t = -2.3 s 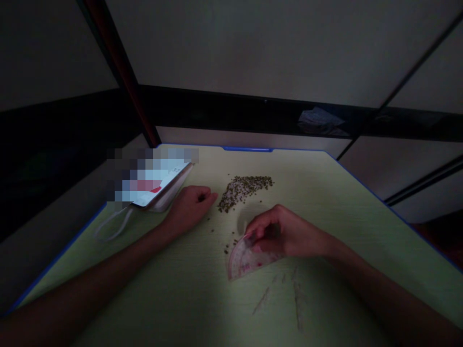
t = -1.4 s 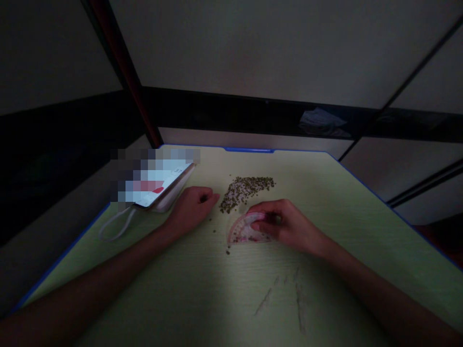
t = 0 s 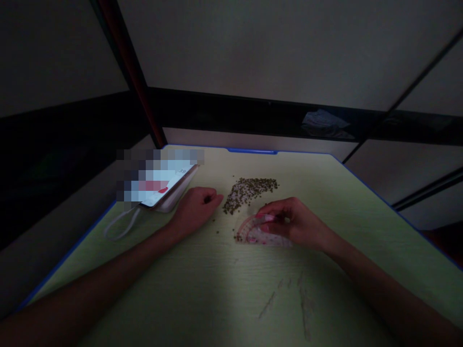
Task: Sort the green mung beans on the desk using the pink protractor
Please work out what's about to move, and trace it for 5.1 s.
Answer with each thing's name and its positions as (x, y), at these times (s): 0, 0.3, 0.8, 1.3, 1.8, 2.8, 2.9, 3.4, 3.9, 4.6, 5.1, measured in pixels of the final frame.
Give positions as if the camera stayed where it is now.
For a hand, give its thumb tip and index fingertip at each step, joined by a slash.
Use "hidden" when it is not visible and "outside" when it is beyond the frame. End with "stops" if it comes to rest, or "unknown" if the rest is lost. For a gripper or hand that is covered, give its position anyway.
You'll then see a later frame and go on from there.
pink transparent protractor: (260, 232) (259, 234) (257, 230) (247, 238) (210, 257) (296, 310) (302, 311) (318, 238) (313, 274) (322, 315) (331, 328)
small batch of green mung beans: (246, 240) (245, 240) (245, 234) (249, 231) stops
small batch of white rice grains: (289, 298) (289, 298) (289, 298) (289, 298) (289, 298) (306, 308) (313, 309) (314, 307) (310, 313) (318, 341) outside
right hand: (262, 229)/(255, 224) (263, 233)/(261, 227) (259, 228)/(257, 224) (251, 235)/(244, 229) (221, 248)/(206, 247) (293, 298)/(274, 292) (300, 299)/(280, 293) (317, 239)/(308, 234) (322, 272)/(304, 257) (326, 306)/(304, 283) (335, 320)/(312, 297)

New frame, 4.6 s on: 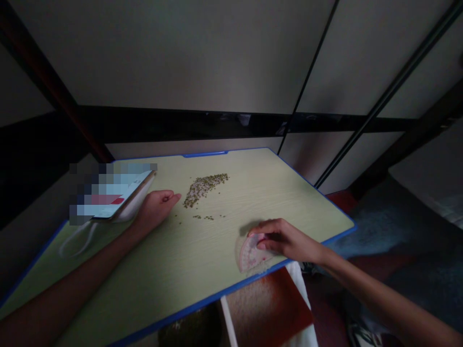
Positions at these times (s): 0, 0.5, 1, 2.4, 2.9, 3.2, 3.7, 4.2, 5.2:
pink transparent protractor: (255, 253) (260, 257) (263, 258) (266, 261) (263, 251) (259, 231) (235, 173) stops
small batch of white rice grains: (257, 271) (261, 273) (263, 274) (267, 279) hidden hidden hidden hidden hidden
right hand: (256, 246)/(245, 240) (260, 252)/(251, 246) (265, 252)/(255, 246) (265, 260)/(257, 253) (265, 248)/(256, 241) (260, 228)/(253, 222) (238, 170)/(237, 168) (243, 172)/(240, 169) (239, 173)/(236, 171)

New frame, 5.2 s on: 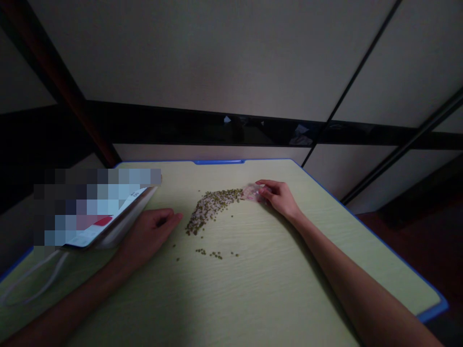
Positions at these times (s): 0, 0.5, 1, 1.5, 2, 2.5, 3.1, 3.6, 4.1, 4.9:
pink transparent protractor: (254, 193) (253, 197) (252, 197) (253, 195) (252, 196) (251, 196) (250, 199) (248, 201) stops
right hand: (260, 190)/(254, 185) (259, 193)/(253, 189) (258, 194)/(253, 189) (259, 192)/(253, 187) (257, 193)/(252, 189) (256, 193)/(250, 189) (256, 195)/(250, 191) stops

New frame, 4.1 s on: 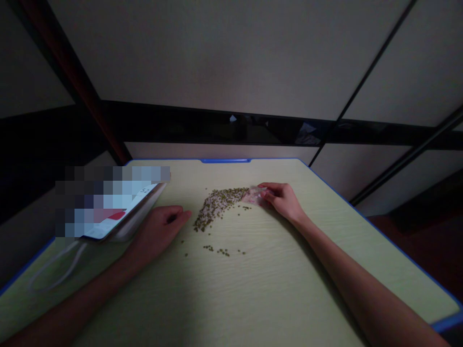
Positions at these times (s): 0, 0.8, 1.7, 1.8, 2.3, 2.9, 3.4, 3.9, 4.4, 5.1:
pink transparent protractor: (255, 196) (253, 196) (251, 196) (252, 196) (250, 198) (249, 200) (249, 201) (247, 202) (244, 201) (241, 205)
right hand: (261, 193)/(256, 189) (259, 193)/(254, 189) (258, 194)/(253, 188) (258, 194)/(253, 188) (258, 195)/(252, 191) (256, 196)/(249, 193) (256, 197)/(249, 192) (254, 198)/(247, 194) (252, 198)/(245, 193) (249, 202)/(241, 196)

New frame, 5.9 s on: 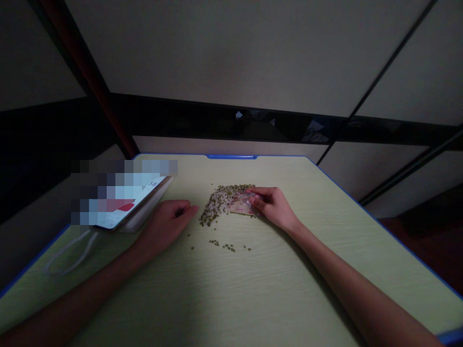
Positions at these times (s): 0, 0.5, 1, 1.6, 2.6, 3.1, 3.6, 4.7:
pink transparent protractor: (245, 204) (242, 206) (237, 211) (232, 214) (227, 218) (220, 220) (209, 219) (209, 263)
small batch of green mung beans: (226, 246) (226, 246) (226, 246) (226, 246) (226, 246) (226, 246) (226, 246) (230, 258)
right hand: (251, 200)/(243, 193) (249, 201)/(241, 195) (244, 206)/(236, 200) (239, 209)/(231, 203) (233, 213)/(222, 206) (228, 216)/(217, 207) (216, 216)/(204, 209) (213, 251)/(200, 251)

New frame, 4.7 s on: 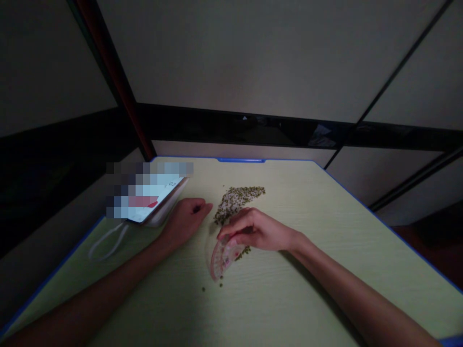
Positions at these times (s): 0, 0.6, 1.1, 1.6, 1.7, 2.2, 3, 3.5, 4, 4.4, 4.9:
pink transparent protractor: (225, 255) (279, 206) (273, 221) (260, 236) (257, 239) (244, 264) (226, 297) (213, 264) (194, 309) outside outside
small batch of green mung beans: (242, 254) (248, 249) (248, 249) (248, 249) (247, 251) (231, 275) (211, 299) (203, 300) (195, 335) outside outside
right hand: (229, 244)/(216, 244) (280, 205)/(279, 200) (274, 221)/(269, 216) (266, 234)/(261, 224) (264, 237)/(259, 226) (250, 261)/(247, 250) (231, 289)/(235, 274) (228, 266)/(221, 246) (204, 301)/(194, 290) (198, 336)/(188, 334) outside

